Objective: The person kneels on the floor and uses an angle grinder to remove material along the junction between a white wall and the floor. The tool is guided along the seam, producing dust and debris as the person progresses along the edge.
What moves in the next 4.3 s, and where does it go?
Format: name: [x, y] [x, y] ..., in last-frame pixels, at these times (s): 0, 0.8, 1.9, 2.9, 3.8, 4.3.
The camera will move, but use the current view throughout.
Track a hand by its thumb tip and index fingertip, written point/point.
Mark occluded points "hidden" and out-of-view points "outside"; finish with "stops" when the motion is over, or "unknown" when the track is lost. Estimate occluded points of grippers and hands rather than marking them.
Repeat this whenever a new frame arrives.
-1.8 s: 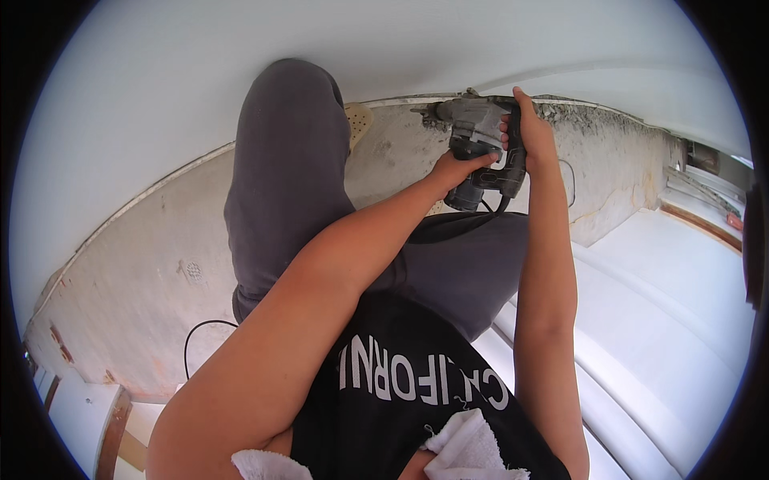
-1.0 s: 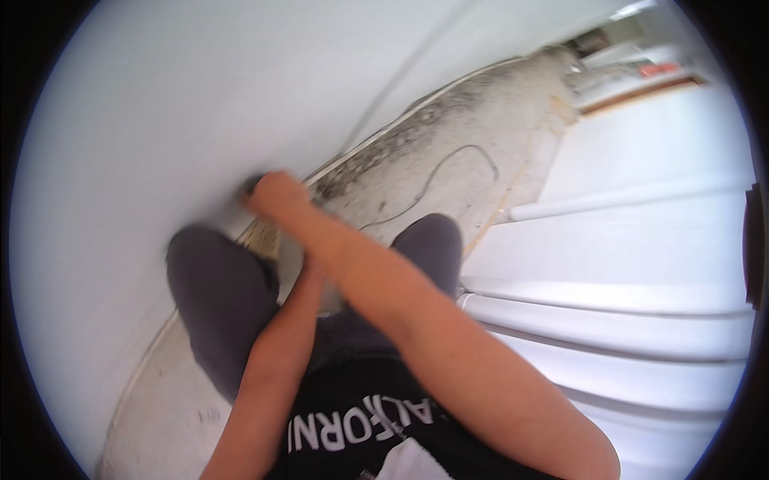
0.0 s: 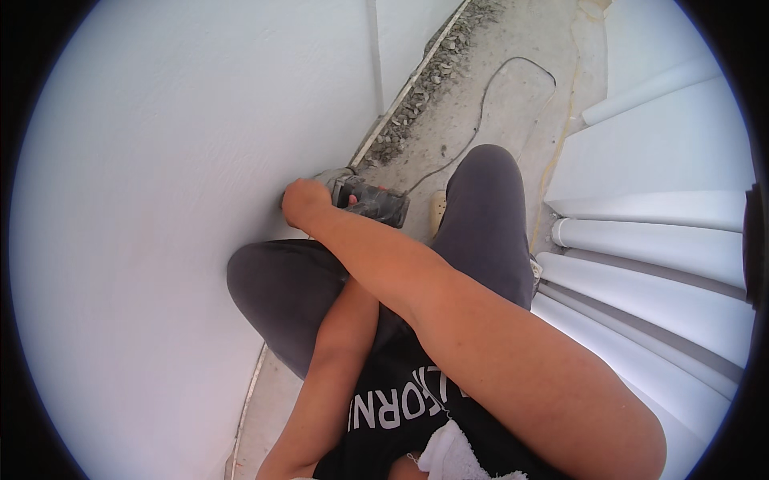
gray and black corded rotary hammer: [352, 197] [352, 202] [393, 176] [425, 165] [391, 164] [393, 162]
right hand: [297, 212]/[299, 209] [295, 215]/[297, 215] [362, 161]/[381, 161] [426, 133]/[434, 144] [343, 119]/[377, 137] [346, 120]/[368, 128]

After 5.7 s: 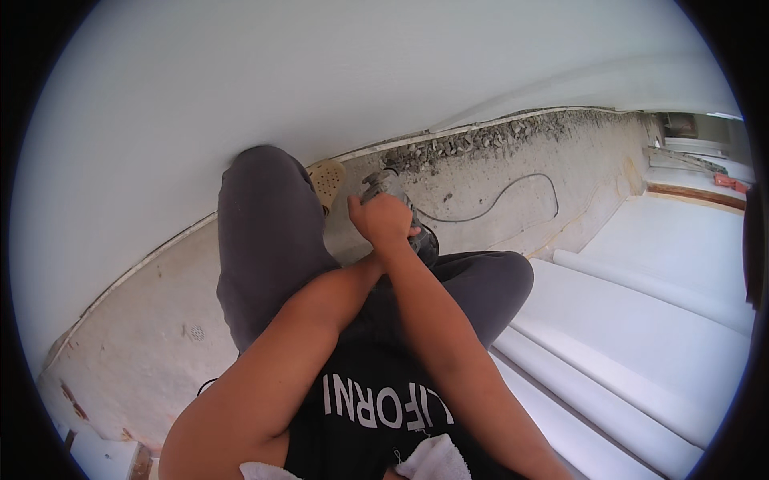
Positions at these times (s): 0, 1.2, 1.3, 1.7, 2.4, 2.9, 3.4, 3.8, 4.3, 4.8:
gray and black corded rotary hammer: [396, 196] [410, 180] [417, 184] [443, 201] [446, 183] [449, 175] [433, 170] [401, 179] [375, 196] [371, 198]
left hand: [416, 231]/[415, 226] [429, 193]/[431, 195] [433, 197]/[434, 197] [444, 229]/[428, 214] [445, 208]/[427, 204] [451, 191]/[429, 195] [444, 184]/[436, 191] [414, 183]/[423, 187] [373, 214]/[381, 219] [370, 210]/[379, 214]
right hand: [358, 197]/[377, 210] [409, 132]/[415, 160] [412, 134]/[419, 163] [495, 169]/[468, 188] [499, 145]/[475, 158] [494, 127]/[475, 145] [465, 115]/[447, 138] [399, 114]/[400, 147] [313, 160]/[326, 177] [303, 177]/[314, 186]

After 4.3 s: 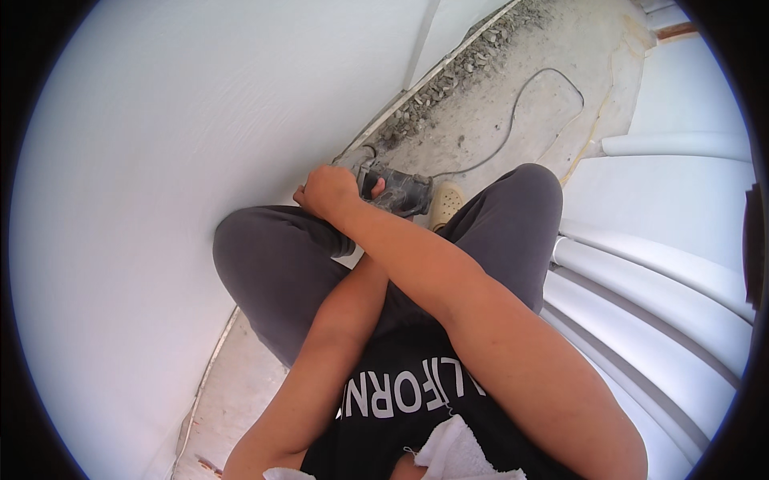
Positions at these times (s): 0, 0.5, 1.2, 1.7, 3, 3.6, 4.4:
gray and black corded rotary hammer: [377, 184] [376, 187] [424, 150] [433, 138] [445, 144] [425, 136] [412, 144]
left hand: [388, 199]/[400, 198] [383, 197]/[395, 195] [468, 155]/[455, 157] [465, 159]/[438, 168] [462, 172]/[449, 167] [447, 148]/[443, 149] [427, 145]/[433, 142]
right hand: [300, 188]/[322, 194] [302, 205]/[319, 205] [394, 115]/[426, 138] [437, 81]/[437, 114] [477, 92]/[466, 115] [429, 71]/[424, 96] [372, 96]/[391, 109]

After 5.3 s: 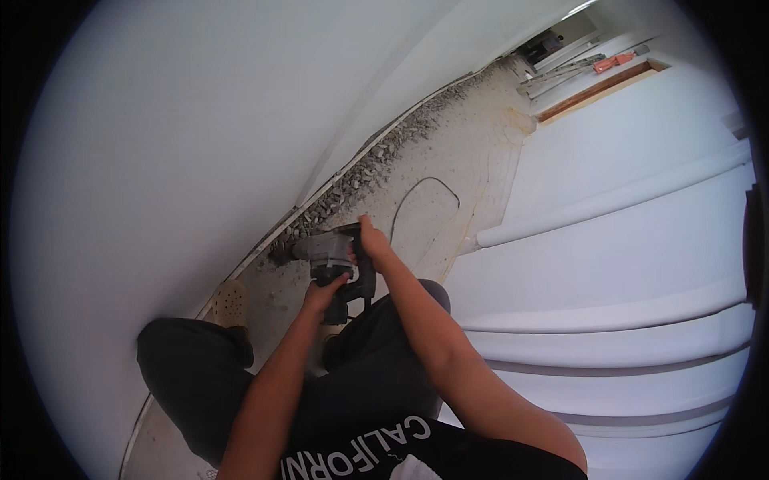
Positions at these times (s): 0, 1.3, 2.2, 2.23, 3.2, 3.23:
gray and black corded rotary hammer: [333, 260] [304, 252] [281, 294] [282, 290] [266, 263] [261, 258]
left hand: [344, 276]/[332, 277] [323, 259]/[322, 260] [288, 295]/[299, 291] [289, 291]/[300, 287] [283, 296]/[293, 297] [283, 288]/[294, 289]
right hand: [361, 213]/[349, 240] [287, 196]/[303, 227] [219, 304]/[241, 303] [221, 298]/[244, 298] [255, 284]/[265, 277] [253, 278]/[263, 270]

